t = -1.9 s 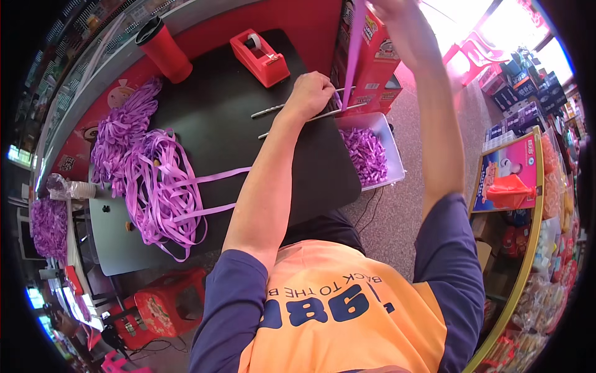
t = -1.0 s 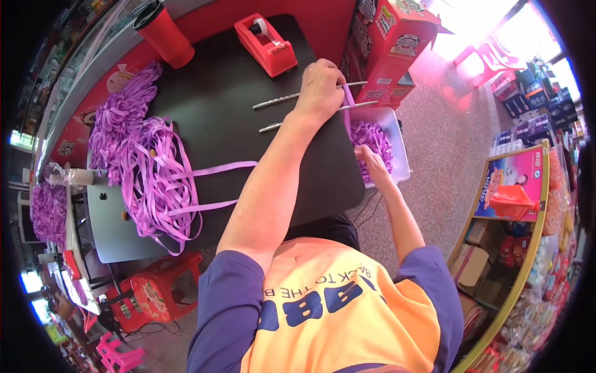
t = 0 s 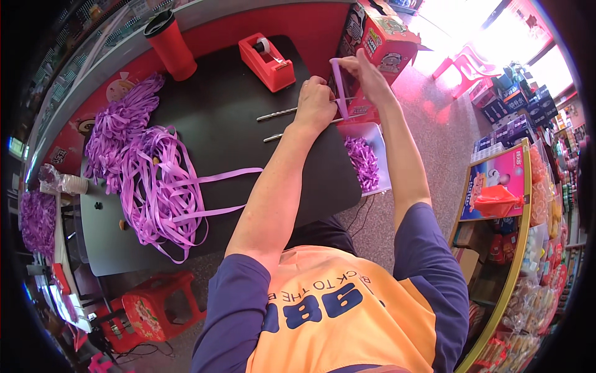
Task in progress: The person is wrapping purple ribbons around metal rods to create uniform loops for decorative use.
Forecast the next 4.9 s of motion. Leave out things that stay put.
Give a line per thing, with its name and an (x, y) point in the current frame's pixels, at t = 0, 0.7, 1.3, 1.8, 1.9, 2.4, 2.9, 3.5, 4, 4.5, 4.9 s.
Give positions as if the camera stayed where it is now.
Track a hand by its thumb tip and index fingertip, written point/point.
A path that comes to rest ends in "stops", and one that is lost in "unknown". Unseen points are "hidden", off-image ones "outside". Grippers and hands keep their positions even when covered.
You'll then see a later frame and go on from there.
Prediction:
purple ribbon: (340, 91) (341, 114) (339, 109) (337, 104) (339, 104) (342, 107) (336, 109) (339, 107) stops
piece of clear tape: hidden hidden hidden hidden hidden hidden hidden hidden (290, 65) (370, 117) (367, 114)
left hand: (330, 102)/(331, 99) (329, 102)/(335, 96) (369, 103)/(375, 108) (340, 107)/(368, 115) (338, 107)/(369, 117) (332, 104)/(348, 112) (338, 105)/(367, 98) (341, 108)/(365, 102) (341, 104)/(367, 106) (367, 117)/(357, 112) (365, 117)/(356, 112)
right hand: (360, 50)/(333, 63) (363, 122)/(342, 129) (370, 105)/(348, 118) (366, 98)/(344, 121) (368, 100)/(345, 122) (369, 77)/(357, 75) (279, 49)/(284, 55) (291, 55)/(294, 59) (294, 68)/(302, 73) (375, 92)/(375, 112) (369, 102)/(368, 115)

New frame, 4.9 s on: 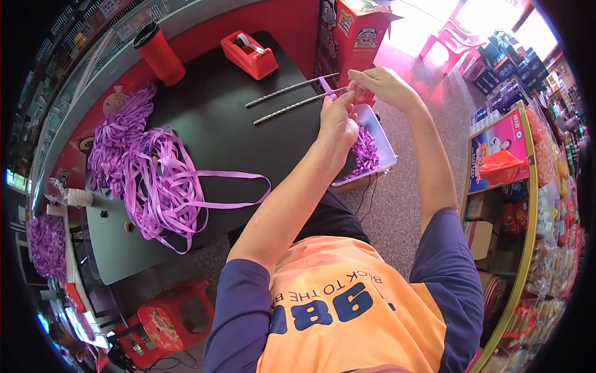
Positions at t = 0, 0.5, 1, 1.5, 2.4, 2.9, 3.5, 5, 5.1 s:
piece of clear tape: (352, 86) (353, 89) (326, 86) hidden hidden hidden hidden hidden hidden
right hand: (350, 73)/(354, 88) (364, 91)/(361, 92) (326, 80)/(331, 82) (329, 84)/(335, 84) (331, 83)/(337, 80) (360, 93)/(336, 87) (335, 89)/(328, 90) (330, 101)/(319, 97) (331, 102)/(321, 98)

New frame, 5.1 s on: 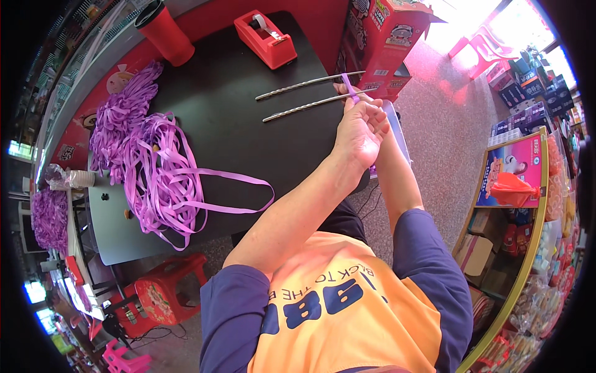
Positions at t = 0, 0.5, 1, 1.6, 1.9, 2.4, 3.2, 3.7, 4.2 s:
purple ribbon: (239, 177) (239, 177) (239, 177) (239, 177) (239, 177) (239, 177) (239, 177) (246, 198) (231, 169)
left hand: (374, 107)/(365, 95) (379, 115)/(352, 95) (381, 114)/(355, 93) (382, 114)/(355, 90) (403, 127)/(409, 121) (364, 225)/(370, 218) (197, 250)/(191, 244) (196, 241)/(186, 234) (189, 259)/(182, 254)
right hand: (349, 99)/(338, 93) (350, 81)/(358, 82) (354, 83)/(356, 84) (352, 85)/(356, 85) (354, 62)/(360, 58) (347, 79)/(343, 75) (405, 79)/(404, 77) (180, 196)/(173, 187) (171, 177)/(168, 171)

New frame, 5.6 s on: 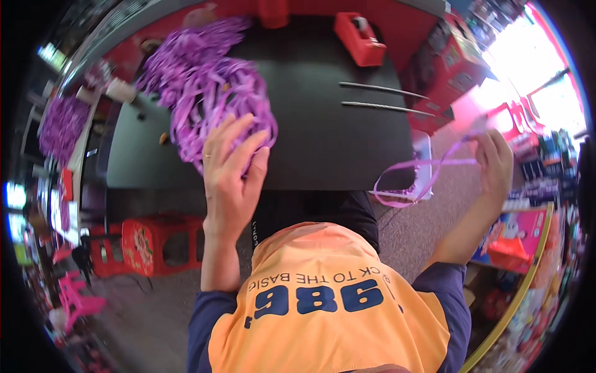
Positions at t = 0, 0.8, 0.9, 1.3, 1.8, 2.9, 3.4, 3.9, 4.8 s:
purple ribbon: (430, 163) (399, 112) (400, 111) (396, 110) (396, 112) (376, 124) (374, 124) (360, 120) (368, 120)
left hand: (270, 149)/(266, 135) (415, 86)/(414, 83) (415, 89)/(414, 86) (411, 94)/(406, 91) (411, 96)/(407, 94) (404, 92)/(402, 90) (403, 92)/(400, 89) unknown
right hand: (485, 134)/(479, 136) (430, 105)/(425, 102) (424, 109)/(419, 106) (418, 113)/(409, 104) (419, 103)/(406, 95) (370, 159)/(368, 157) (373, 157)/(369, 155) (371, 143)/(366, 146) (368, 151)/(367, 149)

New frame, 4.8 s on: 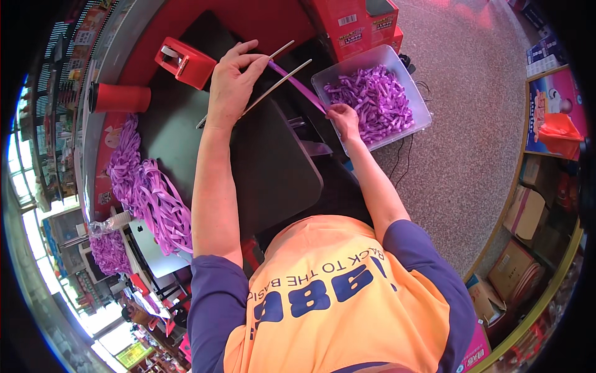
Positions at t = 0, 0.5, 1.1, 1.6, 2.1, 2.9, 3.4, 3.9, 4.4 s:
purple ribbon: (300, 87) (303, 93) (315, 91) (333, 131) (254, 29) (310, 69) (313, 100) (274, 45) (303, 66)
left hand: (265, 60)/(267, 56) (266, 58)/(267, 55) (275, 54)/(273, 48) (280, 50)/(280, 49) (280, 55)/(282, 53) (276, 68)/(277, 59) (280, 61)/(282, 54) (281, 62)/(281, 57) (280, 61)/(279, 48)
right hand: (330, 111)/(329, 108) (332, 129)/(334, 119) (346, 142)/(347, 137) (383, 225)/(379, 219) (111, 0)/outside (330, 102)/(321, 94) (363, 151)/(349, 147) (254, 13)/(244, 21) (318, 77)/(309, 81)

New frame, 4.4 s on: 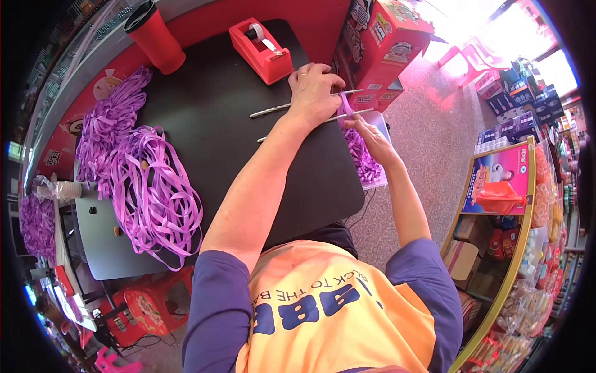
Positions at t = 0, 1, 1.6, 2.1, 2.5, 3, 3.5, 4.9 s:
purple ribbon: (347, 108) (336, 92) (337, 97) (342, 105) (346, 104) (346, 103) (340, 107) (353, 104)
left hand: (335, 96)/(338, 86) (331, 96)/(321, 71) (328, 96)/(326, 79) (333, 98)/(336, 91) (333, 94)/(336, 90) (370, 116)/(380, 124) (325, 103)/(363, 108) (367, 115)/(369, 114)
right hand: (355, 121)/(340, 121) (337, 73)/(322, 65) (337, 91)/(326, 77) (346, 136)/(343, 120) (364, 124)/(357, 116) (361, 103)/(351, 109) (365, 106)/(352, 111) (290, 35)/(296, 41)

